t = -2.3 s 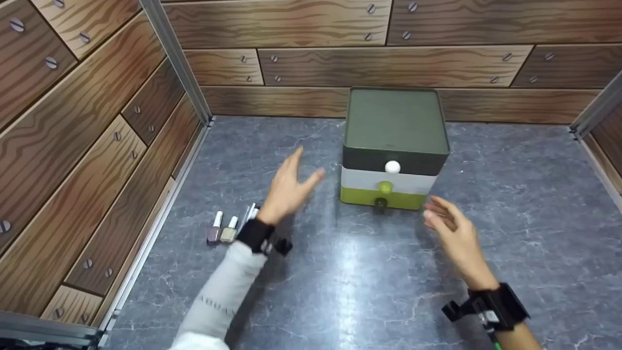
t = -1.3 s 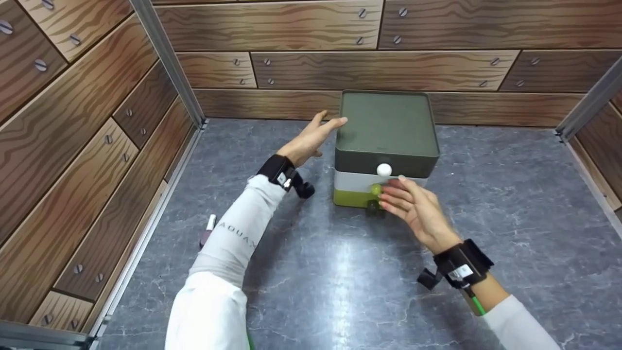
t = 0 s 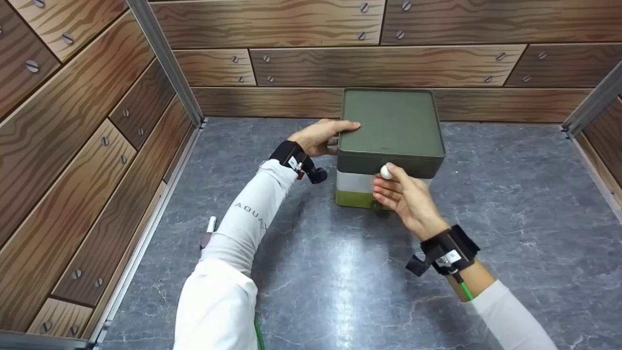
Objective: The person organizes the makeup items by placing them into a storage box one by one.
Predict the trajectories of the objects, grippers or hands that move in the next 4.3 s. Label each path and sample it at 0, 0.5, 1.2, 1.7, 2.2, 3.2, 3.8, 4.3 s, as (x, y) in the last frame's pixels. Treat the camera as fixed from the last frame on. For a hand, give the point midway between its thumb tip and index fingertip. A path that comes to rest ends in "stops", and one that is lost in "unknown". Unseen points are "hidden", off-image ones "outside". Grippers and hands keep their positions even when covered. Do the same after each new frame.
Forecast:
dark green drawer with white knob: (390, 165) (390, 172) (391, 183) (392, 186) (390, 193) (388, 205) stops
left hand: (366, 135) (365, 137) (365, 136) (365, 135) (364, 135) (365, 134) (323, 143) (263, 171)
right hand: (390, 175) (389, 184) (393, 202) (394, 211) (391, 225) (386, 248) stops

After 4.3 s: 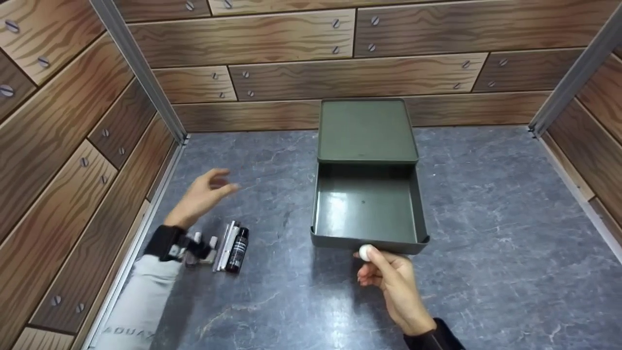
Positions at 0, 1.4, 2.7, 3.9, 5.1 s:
purple nail polish bottle: (194, 247) (194, 252) (234, 218) (320, 192) (371, 193)
left hand: (246, 183) (210, 250) (251, 215) (333, 178) (380, 182)

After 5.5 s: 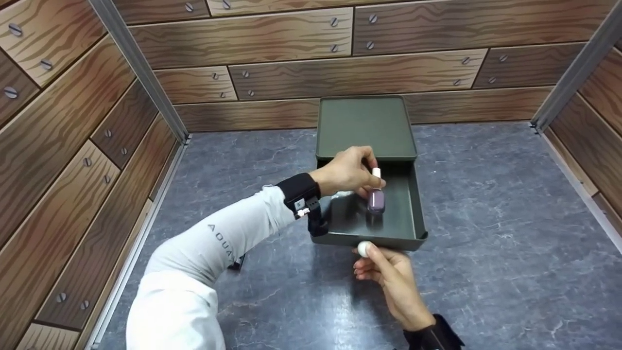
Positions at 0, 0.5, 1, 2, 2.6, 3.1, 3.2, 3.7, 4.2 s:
purple nail polish bottle: (376, 195) (379, 205) (379, 208) (386, 214) stops
left hand: (387, 184) (390, 193) (388, 195) (355, 174) (280, 173) (239, 211) (237, 216) (229, 236) (228, 249)

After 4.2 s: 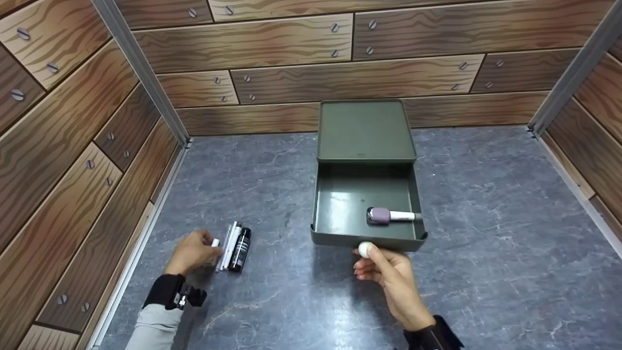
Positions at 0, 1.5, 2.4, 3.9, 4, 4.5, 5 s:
beige nail polish bottle: (213, 248) (219, 245) (243, 234) (313, 206) (318, 203) (338, 199) (347, 206)
left hand: (229, 251) (234, 239) (259, 226) (325, 194) (329, 192) (351, 186) (360, 193)

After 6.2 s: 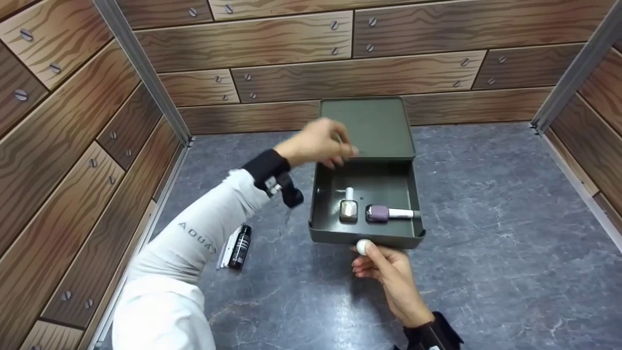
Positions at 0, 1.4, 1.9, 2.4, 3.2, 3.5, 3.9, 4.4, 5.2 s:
dark green drawer with white knob: (366, 202) (368, 201) (369, 198) (368, 192) (366, 185) (367, 178) (367, 168) stops
white drawer with lime knob: hidden hidden hidden hidden hidden (336, 177) (336, 177) (336, 177) (348, 175)
left hand: (360, 157) (341, 143) stops
right hand: (368, 250) (371, 247) (373, 239) (370, 222) (369, 200) (369, 190) (368, 178) (378, 189) (364, 195)

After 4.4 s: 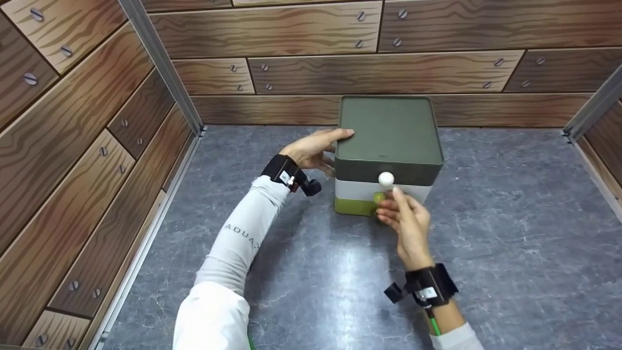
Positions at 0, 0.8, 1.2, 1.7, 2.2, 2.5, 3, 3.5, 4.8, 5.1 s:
white drawer with lime knob: (380, 192) (381, 190) (381, 196) (379, 205) (379, 214) (378, 218) (379, 218) (377, 224) (377, 232) (379, 231)
left hand: (361, 142) (359, 142) (359, 142) (360, 142) (360, 141) (360, 141) (359, 141) (359, 140) (294, 161) (270, 190)
right hand: (398, 196) (382, 200) (382, 206) (382, 221) (382, 231) (381, 239) (382, 245) (378, 256) (381, 265) (381, 265)

